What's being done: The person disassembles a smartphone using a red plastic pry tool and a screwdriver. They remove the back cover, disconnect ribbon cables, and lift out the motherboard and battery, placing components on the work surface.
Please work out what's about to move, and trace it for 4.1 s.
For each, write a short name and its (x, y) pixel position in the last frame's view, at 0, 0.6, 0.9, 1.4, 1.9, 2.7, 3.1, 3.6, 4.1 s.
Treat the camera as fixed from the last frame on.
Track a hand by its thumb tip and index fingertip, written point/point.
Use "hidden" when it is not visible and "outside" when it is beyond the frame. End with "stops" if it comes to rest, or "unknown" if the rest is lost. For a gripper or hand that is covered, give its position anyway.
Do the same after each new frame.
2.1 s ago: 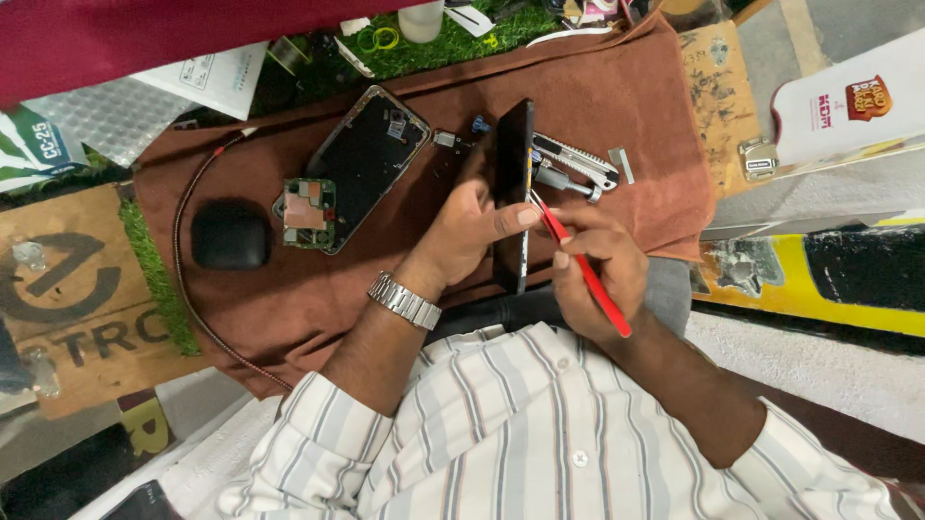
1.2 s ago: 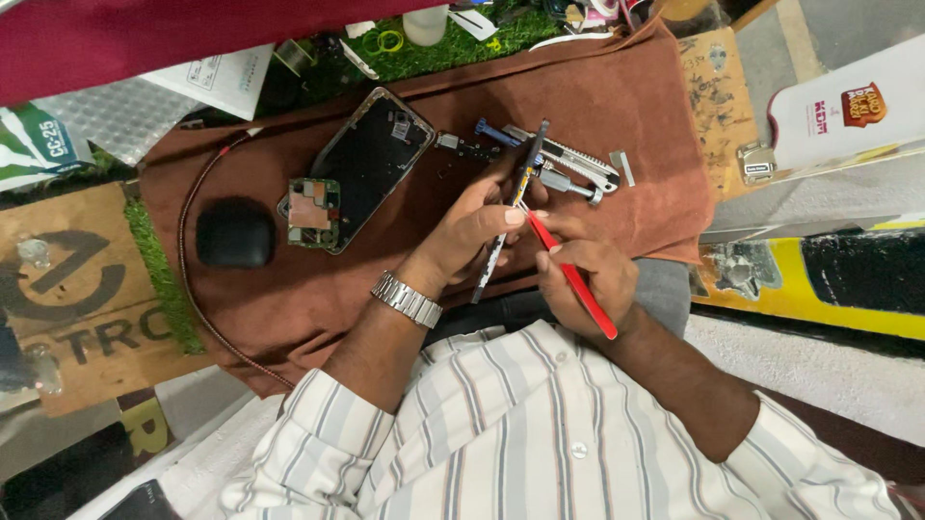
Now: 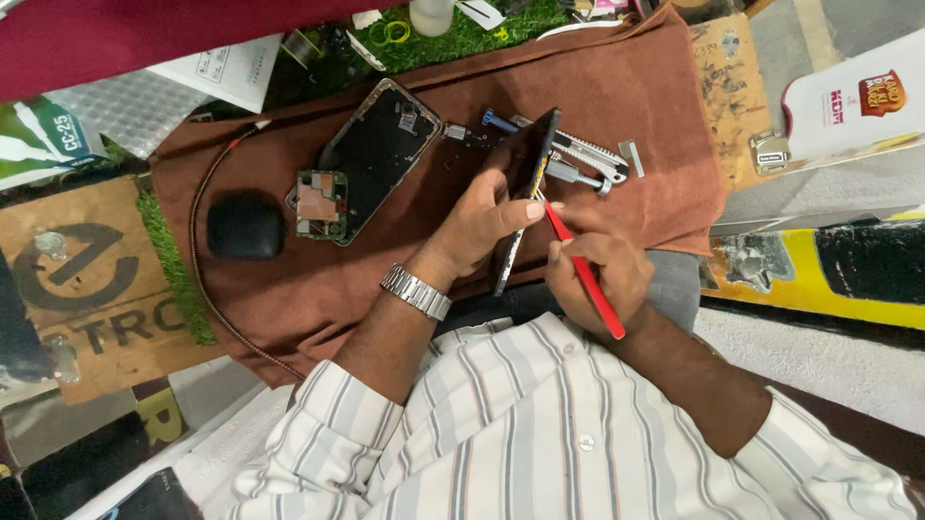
red tweezers: (581, 266) (566, 262) (563, 260) (565, 253) (572, 251) (565, 238) stops
left hand: (535, 207)/(537, 182) (535, 201)/(517, 193) (530, 202)/(513, 203) (535, 198)/(536, 167) (539, 198)/(511, 120) (533, 192)/(526, 195) stops
right hand: (553, 241)/(570, 242) (539, 239)/(555, 238) (535, 240)/(551, 236) (540, 235)/(556, 233) (549, 234)/(569, 222) (544, 225)/(563, 221) stops

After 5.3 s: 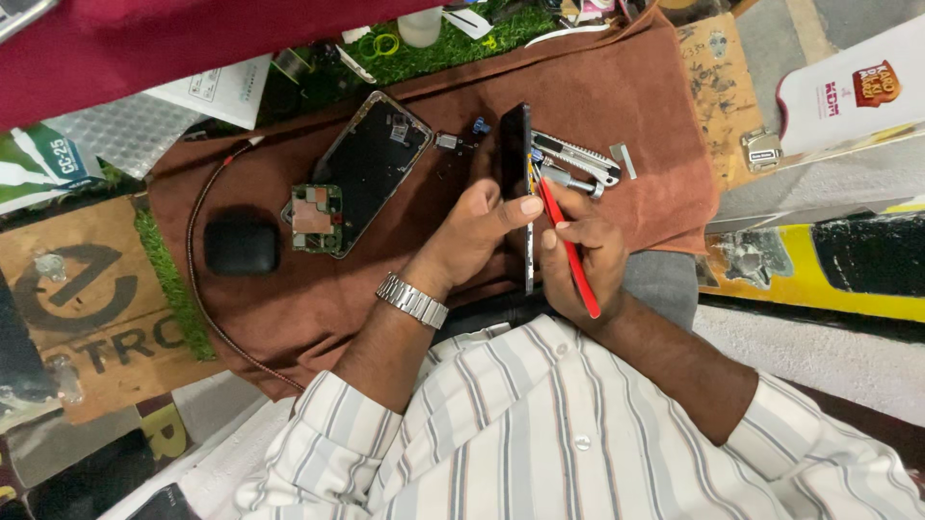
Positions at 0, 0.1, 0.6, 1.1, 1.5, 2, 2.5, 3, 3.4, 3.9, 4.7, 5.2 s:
opened smartphone body: (519, 196) (519, 196) (519, 196) (520, 198) (519, 200) (525, 205) (530, 204) (450, 186) (503, 243) (539, 297) (538, 285) (483, 173)
red tweezers: (568, 246) (568, 245) (565, 244) (566, 243) (567, 243) (606, 224) (611, 221) (581, 185) (565, 152) (527, 125) (546, 117) (663, 156)
left hand: (530, 200)/(517, 204) (530, 201)/(516, 205) (526, 199)/(516, 205) (531, 201)/(519, 205) (530, 206)/(522, 205) (550, 228)/(509, 120) (552, 228)/(511, 125) (385, 140)/(486, 103) (459, 190)/(556, 232) (555, 262)/(576, 311) (538, 249)/(574, 289) (427, 132)/(516, 116)
right hand: (549, 235)/(565, 226) (550, 236)/(568, 228) (543, 230)/(557, 224) (545, 232)/(564, 224) (545, 232)/(563, 223) (550, 201)/(556, 197) (567, 198)/(567, 206) (556, 158)/(563, 166) (512, 160)/(509, 171) (495, 156)/(488, 149) (539, 96)/(507, 118) (668, 136)/(641, 145)

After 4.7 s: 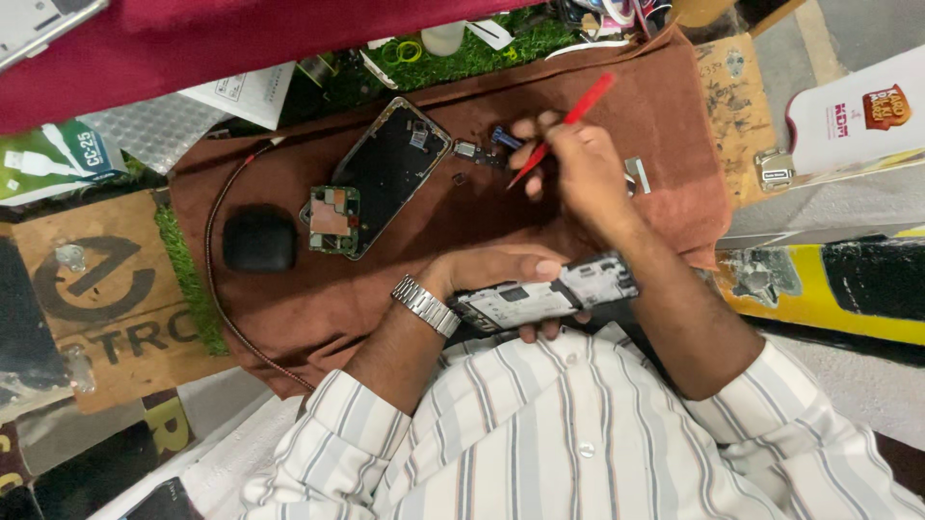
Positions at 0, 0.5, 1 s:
opened smartphone body: (546, 295) (497, 183) (504, 182)
red tweezers: (559, 130) (673, 172) (645, 210)
left hand: (548, 259)/(581, 300) (443, 141)/(531, 128) (450, 151)/(526, 127)
right hand: (554, 109)/(521, 129) (679, 153)/(652, 161) (636, 204)/(616, 188)

